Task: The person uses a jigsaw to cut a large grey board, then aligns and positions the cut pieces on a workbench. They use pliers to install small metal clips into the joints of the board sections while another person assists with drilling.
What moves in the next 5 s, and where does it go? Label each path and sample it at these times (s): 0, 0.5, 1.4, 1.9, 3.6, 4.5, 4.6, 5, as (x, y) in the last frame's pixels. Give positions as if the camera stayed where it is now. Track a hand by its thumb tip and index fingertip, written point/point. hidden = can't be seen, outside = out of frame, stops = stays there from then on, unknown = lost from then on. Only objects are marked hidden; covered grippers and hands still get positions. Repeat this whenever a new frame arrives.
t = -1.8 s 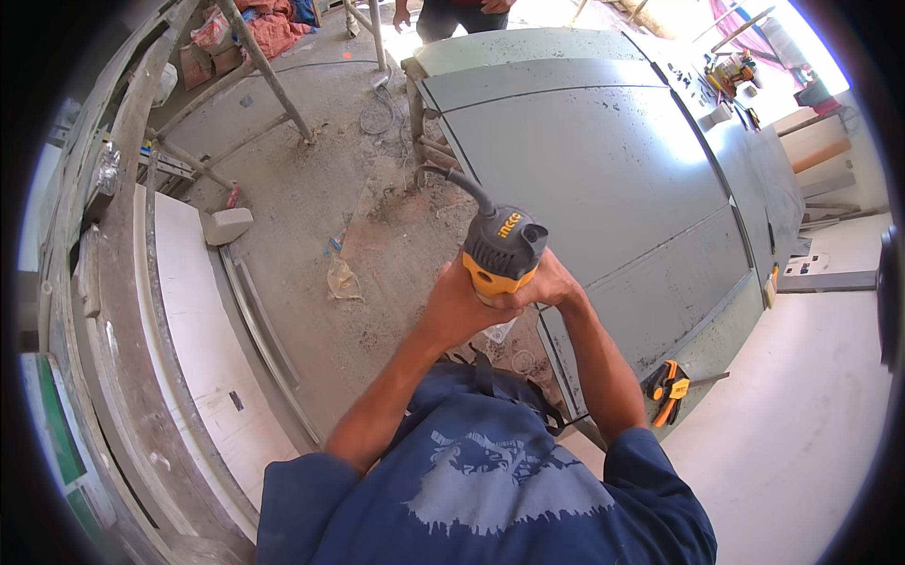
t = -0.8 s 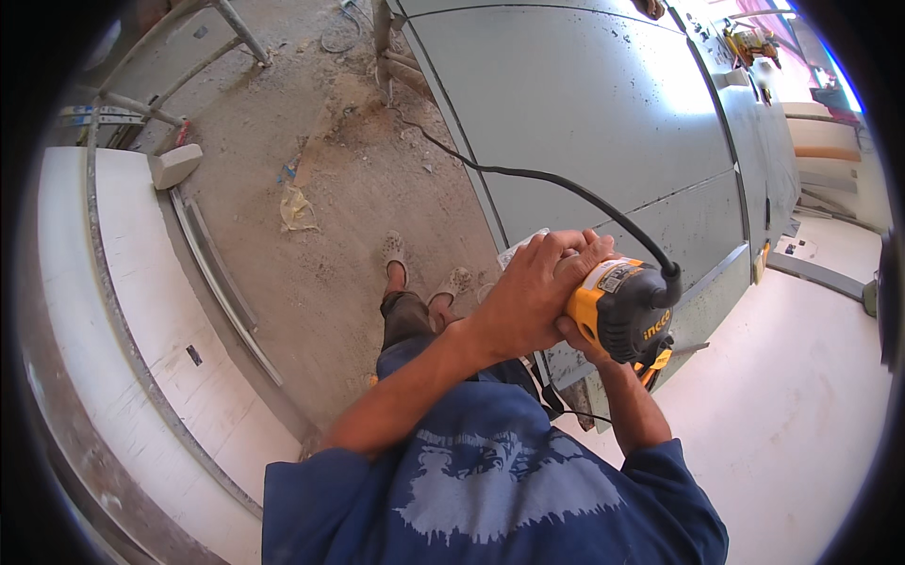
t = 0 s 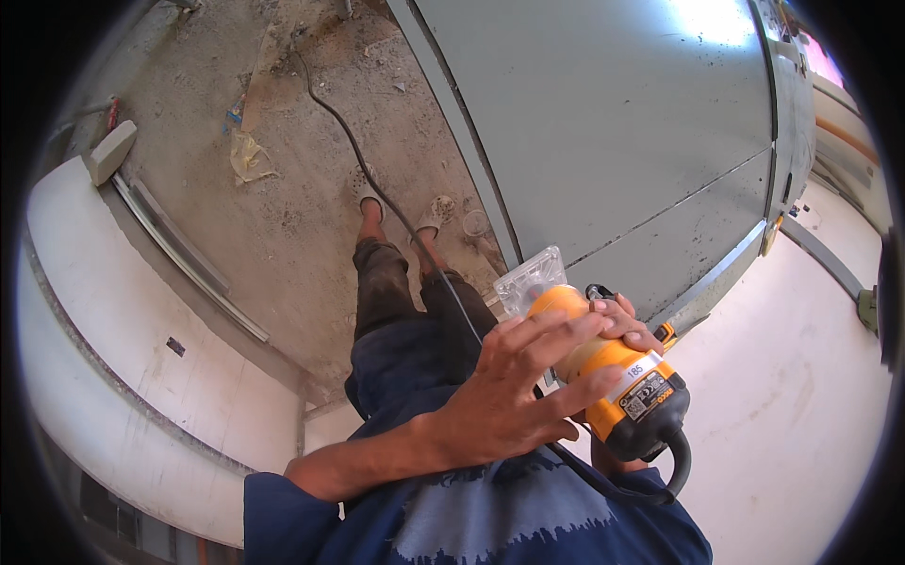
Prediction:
yellow and black corded trim router: (600, 367) (588, 348) (584, 354) (575, 346) (582, 349) (583, 368) (583, 364) (587, 349)
left hand: (582, 427)/(614, 372) (606, 399)/(635, 369) (581, 402)/(621, 358) (593, 469)/(585, 475) (642, 458)/(653, 413) (613, 430)/(633, 432) (625, 427)/(643, 421) (607, 313)/(591, 298)
right hand: (571, 379)/(623, 339) (566, 362)/(605, 326) (559, 349)/(605, 318) (533, 357)/(602, 322) (594, 376)/(623, 348) (582, 402)/(572, 381) (575, 393)/(575, 373) (580, 376)/(585, 351)

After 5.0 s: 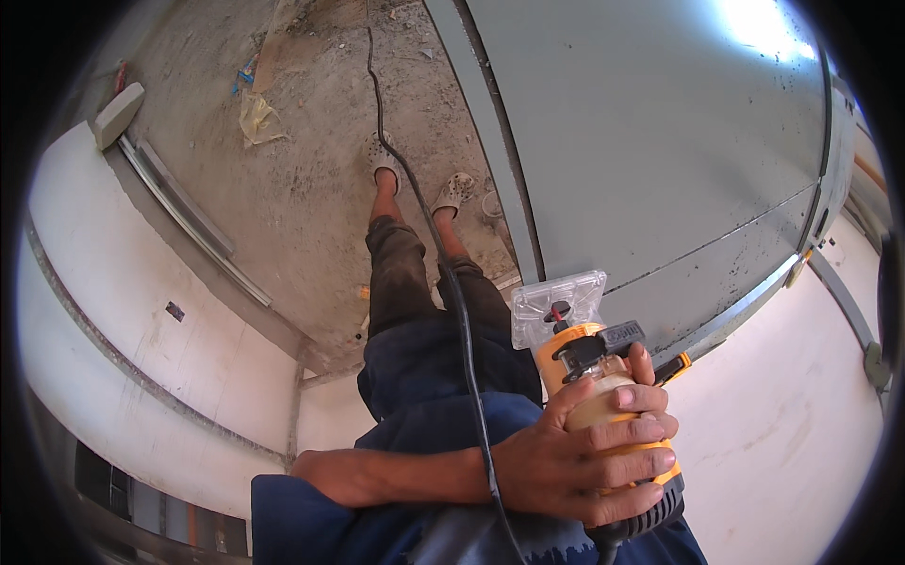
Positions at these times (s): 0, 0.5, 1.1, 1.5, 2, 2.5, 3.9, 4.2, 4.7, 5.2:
left hand: (632, 369)/(621, 356) (594, 376)/(604, 382) (579, 380)/(628, 381) (582, 377)/(626, 371) (617, 487)/(648, 477) (540, 472)/(549, 440) (670, 527)/(691, 496) (652, 538)/(681, 507) (474, 506)/(494, 495) (566, 438)/(592, 422)
right hand: (587, 436)/(600, 412) (585, 428)/(603, 404) (583, 432)/(604, 410) (586, 441)/(611, 417) (572, 396)/(601, 372) (563, 429)/(632, 400) (541, 459)/(646, 414) (511, 453)/(633, 408) (543, 444)/(644, 409) (546, 455)/(661, 404)

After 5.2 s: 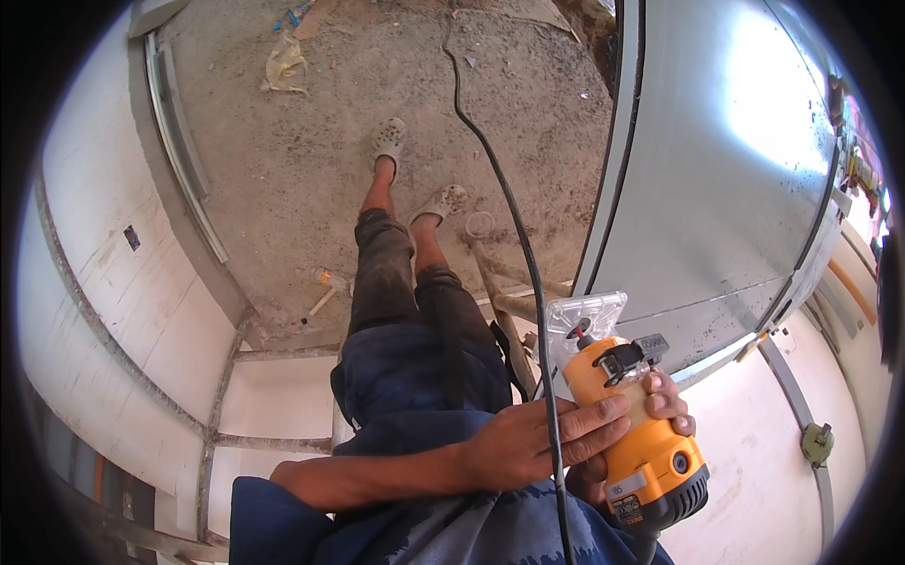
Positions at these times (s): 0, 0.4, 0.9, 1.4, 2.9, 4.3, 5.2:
yellow and black corded trim router: (626, 415) (626, 416) (624, 413) (624, 407) (647, 388) (694, 332) (731, 268)
left hand: (583, 448)/(617, 430) (581, 451)/(621, 429) (578, 439)/(612, 425) (577, 437)/(622, 416) (599, 408)/(638, 402) (649, 371)/(700, 338) (681, 346)/(748, 269)
right hand: (577, 460)/(680, 415) (572, 472)/(676, 428) (569, 459)/(671, 423) (567, 446)/(672, 413) (589, 450)/(704, 392) (645, 410)/(756, 337) (660, 373)/(798, 282)

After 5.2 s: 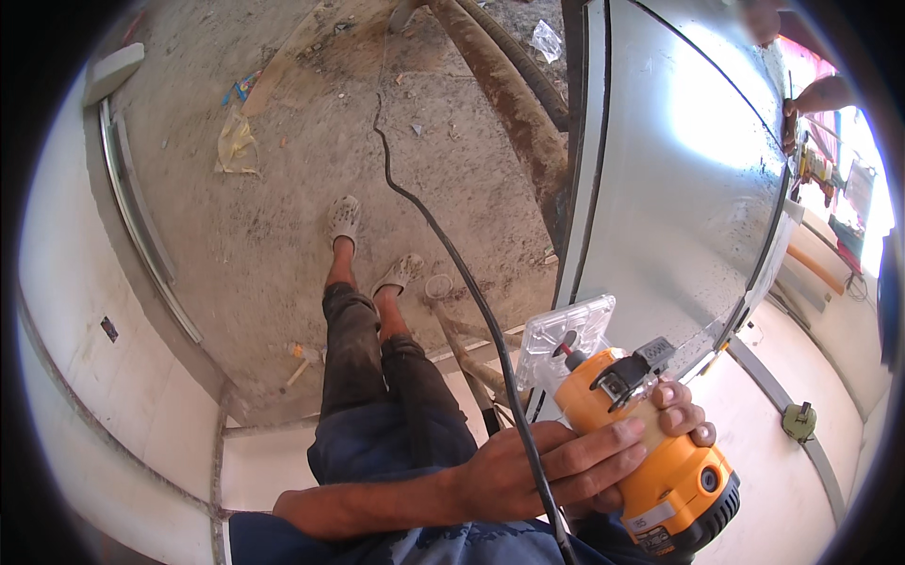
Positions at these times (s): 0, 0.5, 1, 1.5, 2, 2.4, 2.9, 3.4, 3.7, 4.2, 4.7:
yellow and black corded trim router: (638, 435) (648, 424) (673, 398) (691, 378) (710, 358) (735, 317) (758, 275) (783, 209) (790, 164) (794, 143) (793, 96)
left hand: (601, 477)/(642, 451) (604, 461)/(644, 448) (626, 452)/(680, 418) (639, 438)/(702, 398) (666, 434)/(724, 378) (694, 407)/(756, 327) (733, 380)/(794, 262) (754, 319)/(812, 189) (732, 286)/(808, 162) (772, 213)/(812, 93) (765, 156)/(812, 98)
right hand: (578, 508)/(694, 436) (596, 493)/(715, 413) (607, 493)/(742, 400) (662, 471)/(765, 375) (656, 474)/(784, 358) (749, 453)/(819, 319) (764, 378)/(822, 280) (801, 322)/(844, 218) unknown

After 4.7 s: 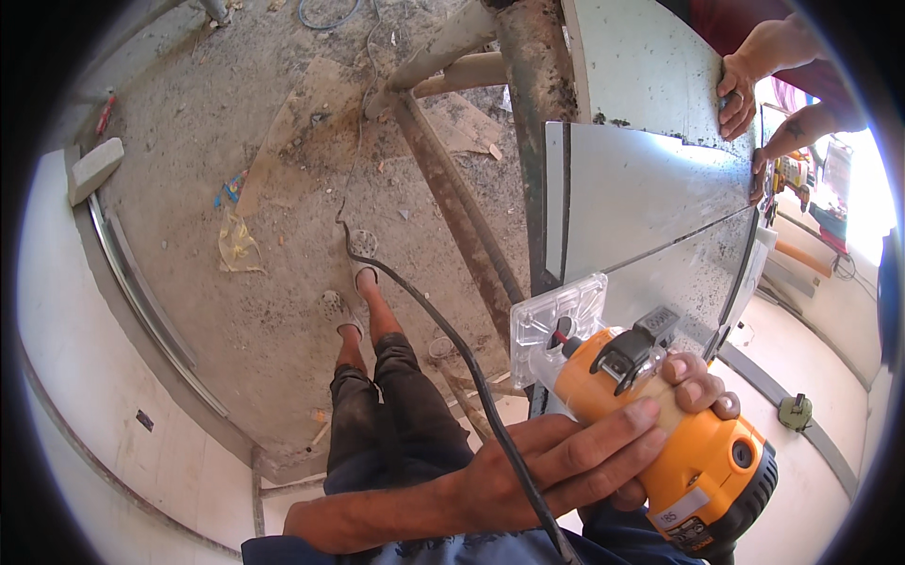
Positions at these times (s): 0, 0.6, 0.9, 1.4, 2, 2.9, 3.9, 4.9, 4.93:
yellow and black corded trim router: (653, 418) (653, 425) (659, 417) (661, 410) (666, 416) outside (222, 533) (234, 472) (238, 472)
left hand: (610, 453)/(653, 441) (610, 466)/(656, 455) (609, 457)/(656, 445) (611, 453)/(659, 438) (615, 457)/(664, 442) outside outside/(244, 511) (218, 509)/(232, 443) (219, 508)/(235, 443)
right hand: (602, 503)/(731, 408) (602, 503)/(731, 420) (609, 500)/(737, 411) (613, 490)/(738, 403) (627, 504)/(744, 404) outside (303, 530)/outside (264, 535)/(252, 471) (266, 534)/(255, 472)

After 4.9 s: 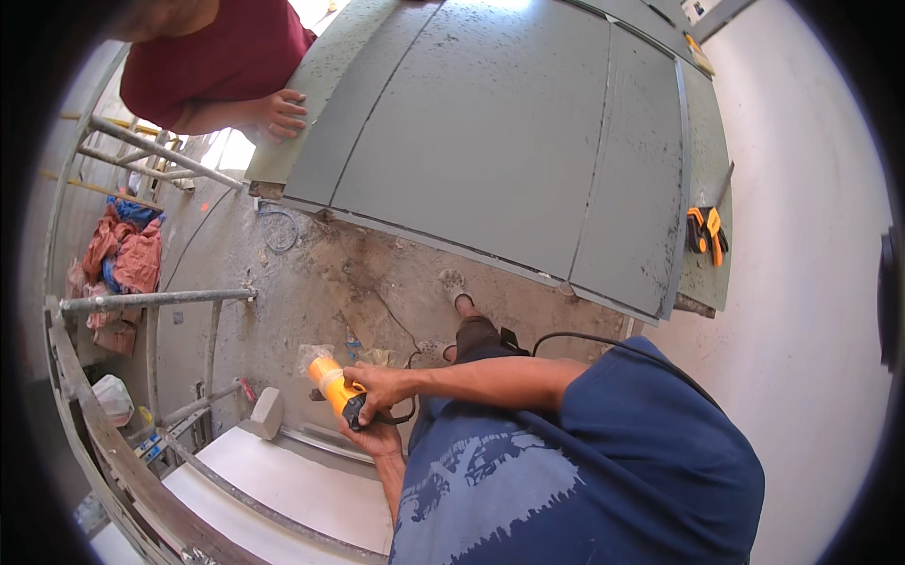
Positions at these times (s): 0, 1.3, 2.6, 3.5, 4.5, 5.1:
yellow and black corded trim router: (337, 387) (359, 363) (353, 345) (376, 334) (397, 230) (397, 228)
left hand: (338, 418)/(349, 388) (352, 388)/(369, 370) (352, 369)/(371, 353) (396, 348)/(373, 347) (403, 247)/(388, 233) (402, 248)/(389, 231)
right hand: (364, 421)/(347, 385) (378, 391)/(373, 367) (377, 381)/(373, 345) (500, 327)/(513, 312) (478, 293)/(486, 284) (471, 285)/(479, 277)

